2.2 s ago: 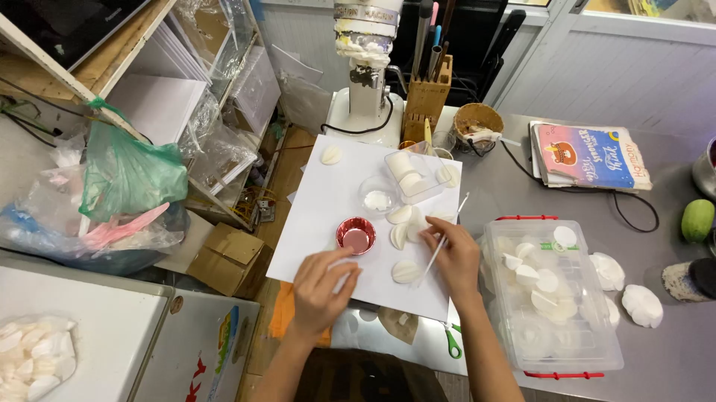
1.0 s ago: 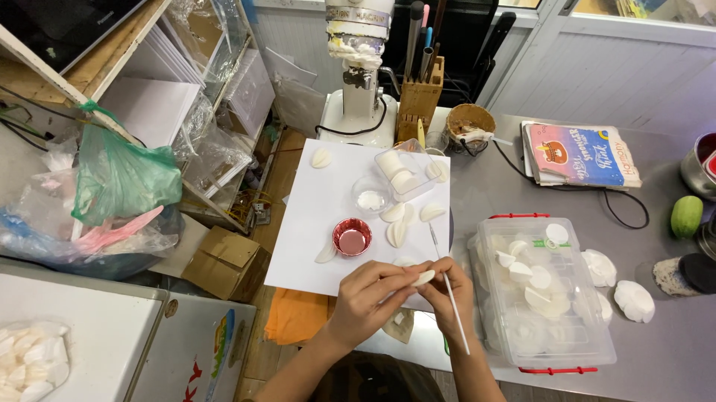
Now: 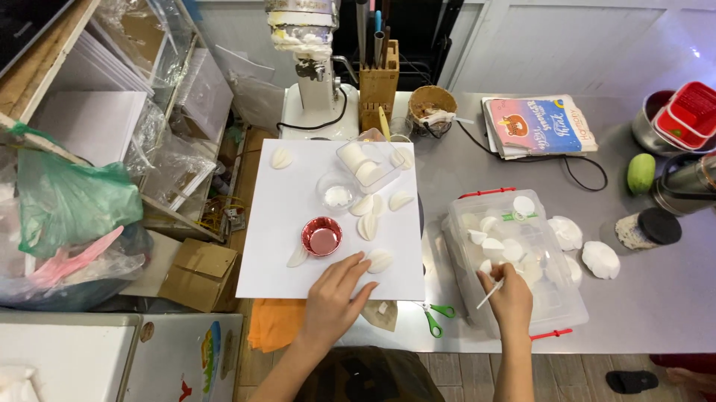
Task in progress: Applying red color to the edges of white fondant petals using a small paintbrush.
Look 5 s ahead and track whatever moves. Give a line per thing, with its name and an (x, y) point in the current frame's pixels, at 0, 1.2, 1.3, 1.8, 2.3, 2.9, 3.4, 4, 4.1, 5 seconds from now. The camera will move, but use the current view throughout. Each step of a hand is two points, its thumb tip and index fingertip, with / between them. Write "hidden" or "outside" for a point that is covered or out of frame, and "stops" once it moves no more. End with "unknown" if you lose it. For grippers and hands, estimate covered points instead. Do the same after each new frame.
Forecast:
thin white paintbrush: (492, 291) (525, 300) (527, 299) (485, 279) (438, 217) (455, 231) (535, 325) (445, 291) (445, 292) (449, 316)
white fondant petal: (379, 261) (511, 272) stops
white fondant petal: (401, 201) (401, 201) (401, 201) (401, 201) (409, 205) (421, 215) (520, 301) (524, 305) stops
white fondant petal: (367, 226) (367, 226) (367, 226) (367, 226) (367, 226) (367, 226) (372, 244) (409, 289) (409, 289) (416, 287)
thin white fondant petal: (377, 204) hidden hidden hidden hidden (288, 223) (292, 228) stops
left hand: (373, 285)/(365, 261) (396, 237)/(392, 205) (390, 224)/(392, 194) (386, 213)/(389, 198) (338, 224)/(338, 208) (311, 240)/(306, 230) (363, 243)/(375, 221) (412, 304)/(424, 268) (412, 305)/(420, 270) (407, 309)/(416, 283)
right hand: (480, 275)/(496, 276) (511, 273)/(531, 268) (514, 275)/(534, 270) (475, 241)/(485, 231) (405, 225)/(426, 194) (427, 225)/(438, 202) (515, 308)/(532, 295) (423, 287)/(418, 275) (418, 291)/(420, 277) (416, 287)/(419, 282)

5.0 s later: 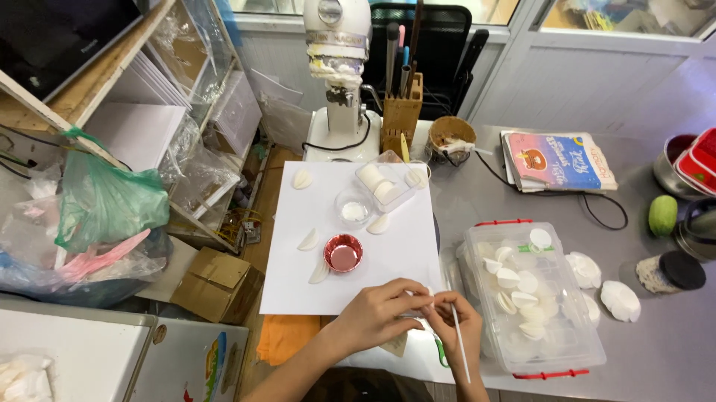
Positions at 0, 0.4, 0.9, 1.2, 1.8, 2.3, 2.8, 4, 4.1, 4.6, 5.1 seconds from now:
thin white paintbrush: (459, 336) (507, 323) (517, 320) (483, 309) (567, 343) (454, 210) (470, 209) (526, 258) (530, 259) (460, 314) (506, 337)
white fondant petal: (428, 301) (499, 290) (508, 303) (506, 315) stops
white fondant petal: (379, 224) (410, 243) (442, 262) (460, 273) (565, 321) (573, 320) stops
white fondant petal: (302, 179) (302, 179) (302, 179) (302, 179) (302, 179) (313, 173) (372, 279) (390, 305) (390, 304) (427, 305) (462, 298)
white fondant petal: (415, 178) (415, 178) (415, 178) (415, 178) (415, 178) (415, 178) (445, 189) (506, 245) (506, 243) (499, 244) (499, 244)
left hand: (419, 323)/(429, 299) (383, 227)/(387, 219) (389, 243)/(394, 235) (440, 285)/(447, 272) (316, 182)/(296, 153) (306, 177)/(309, 169) (360, 286)/(358, 271) (375, 311)/(380, 298) (375, 310)/(380, 297) (410, 310)/(410, 298) (411, 311)/(412, 297)
right hand: (427, 305)/(430, 301) (497, 290)/(507, 289) (503, 298)/(514, 294) (460, 285)/(460, 264) (560, 315)/(574, 319) (436, 201)/(449, 173) (454, 193)/(456, 183) (509, 248)/(519, 237) (508, 248)/(521, 237) (430, 312)/(426, 294) (464, 306)/(468, 293)

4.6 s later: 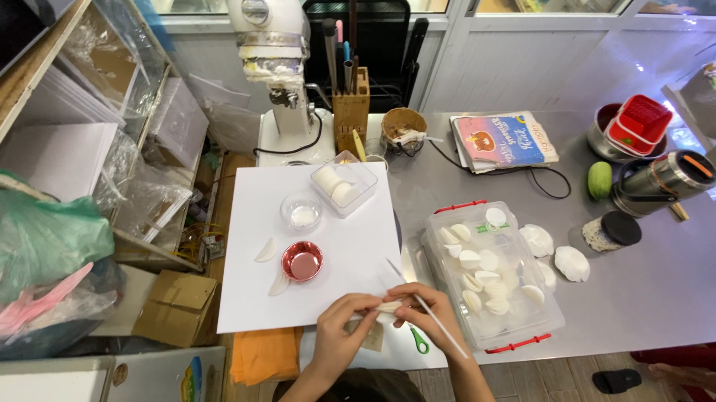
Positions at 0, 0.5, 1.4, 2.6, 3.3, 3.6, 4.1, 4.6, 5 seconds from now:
thin white paintbrush: (426, 308) (472, 323) (397, 200) (405, 298) (384, 313) (382, 315) (401, 297) (410, 301) (426, 280)
white fondant petal: (388, 307) (426, 292) hidden hidden hidden hidden hidden hidden hidden
round white fondant petal: hidden hidden hidden (346, 292) (348, 313) (348, 315) (371, 299) (379, 293) (397, 264)
left hand: (375, 313)/(374, 301) (376, 314)/(376, 299) (264, 283)/(263, 275) (327, 304)/(322, 304) (346, 346)/(326, 320) (349, 346)/(329, 322) (340, 323)/(327, 295) (351, 179)/(342, 168) (372, 236)/(356, 238)
right hand: (398, 311)/(392, 293) (431, 299)/(433, 285) (374, 199)/(374, 187) (372, 280)/(364, 281) (352, 342)/(359, 313) (350, 347)/(356, 315) (380, 309)/(373, 299) (379, 305)/(381, 295) (410, 266)/(391, 255)

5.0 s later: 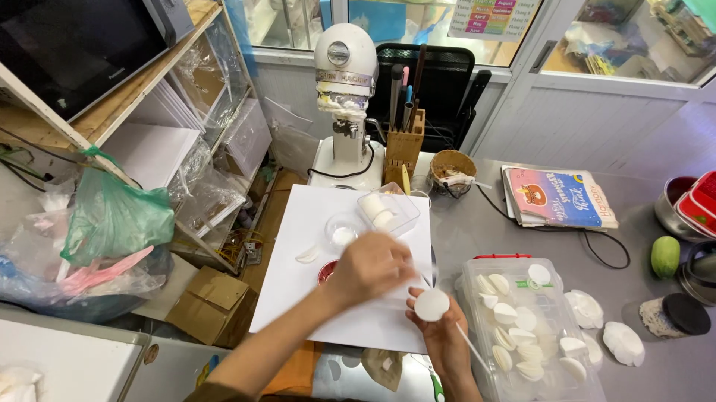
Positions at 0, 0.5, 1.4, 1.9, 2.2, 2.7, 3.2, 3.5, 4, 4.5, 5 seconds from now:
thin white paintbrush: (459, 327) (434, 323) (433, 328) (433, 335) (430, 336) (428, 334) (411, 339) (405, 347) (400, 350) (406, 344) (426, 316)
round white fondant petal: (431, 305) (407, 315) (402, 318) (395, 316) (396, 314) (395, 312) (377, 325) (371, 344) (356, 347) (365, 340) (391, 296)
left hand: (413, 272)/(397, 271) (406, 349)/(390, 326) (404, 350)/(390, 326) (386, 333)/(376, 325) (375, 320)/(371, 326) (372, 323)/(372, 327) (382, 337)/(378, 316) (361, 346)/(359, 343) (351, 347)/(343, 343) (356, 336)/(342, 332) (375, 228)/(383, 223)
right hand: (444, 309)/(425, 295) (425, 324)/(413, 312) (412, 333)/(406, 316) (401, 326)/(400, 309) (396, 324)/(398, 313) (395, 319)/(396, 317) (383, 335)/(390, 328) (372, 348)/(376, 335) (370, 354)/(368, 341) (371, 354)/(375, 329) (401, 296)/(406, 288)

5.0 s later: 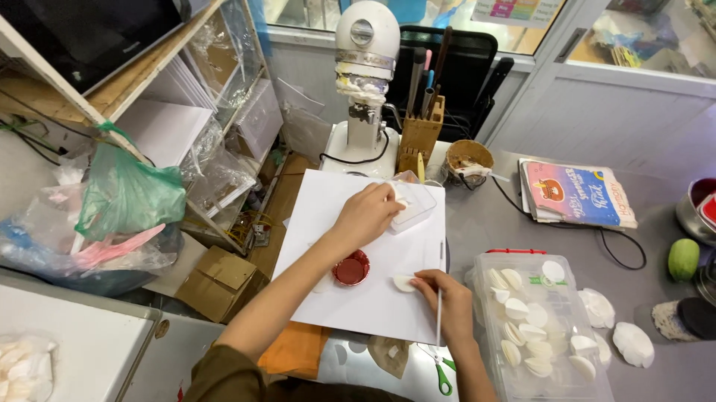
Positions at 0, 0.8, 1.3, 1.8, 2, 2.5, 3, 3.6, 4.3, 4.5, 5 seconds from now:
thin white paintbrush: (440, 304) (455, 300) (437, 317) (432, 333) (440, 333) (430, 334) (425, 332) (415, 330) (423, 329) stops
round white fondant petal: hidden (398, 209) (406, 309) (394, 325) (394, 317) (393, 310) (388, 310) (373, 308) (373, 312) stops
left hand: (391, 213)/(400, 208) (405, 219)/(401, 215) (408, 338)/(389, 324) (396, 355)/(374, 343) (387, 343)/(373, 329) (370, 311)/(368, 321) (376, 316)/(374, 306) (372, 307)/(361, 294) (373, 317)/(362, 298) (375, 318)/(359, 297) (376, 324)/(363, 302)
right hand: (414, 283)/(420, 276) (428, 271)/(428, 265) (418, 330)/(416, 314) (397, 352)/(404, 327) (403, 341)/(403, 313) (393, 320)/(398, 310) (391, 316)/(393, 307) (382, 315)/(385, 308) (386, 314)/(385, 307) (391, 312)/(391, 309) (394, 311)/(394, 307)

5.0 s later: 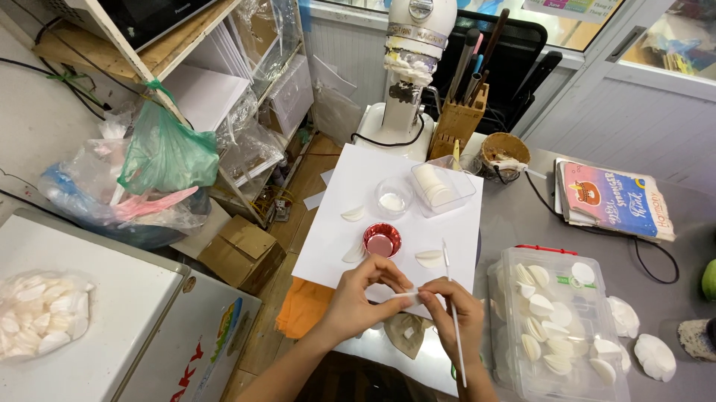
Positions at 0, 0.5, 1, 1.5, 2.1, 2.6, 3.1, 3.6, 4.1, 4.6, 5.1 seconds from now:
thin white paintbrush: (454, 313) (463, 310) (462, 309) (455, 323) (452, 322) (451, 324) (454, 326) (459, 328) (458, 327) (466, 313) (447, 314)
round white fondant petal: (407, 295) (414, 292) (412, 320) (409, 321) (404, 303) (404, 309) (401, 310) (401, 312) (404, 310) (399, 291) (401, 299)
left hand: (409, 303)/(398, 279) (401, 293)/(393, 272) (404, 339)/(406, 308) (398, 313)/(401, 304) (396, 282)/(398, 286) (393, 294)/(393, 286) (392, 300)/(389, 291) (387, 300)/(388, 291) (388, 301)/(388, 294) (381, 289)/(377, 285) (394, 293)/(391, 286)
right hand: (424, 294)/(425, 290) (431, 287)/(430, 283) (424, 302)/(431, 297) (426, 329)/(423, 305) (417, 307)/(415, 301) (423, 313)/(418, 304) (419, 311)/(419, 307) (427, 309)/(420, 314) (431, 307)/(424, 315) (437, 288)/(435, 288) (414, 299)/(412, 287)

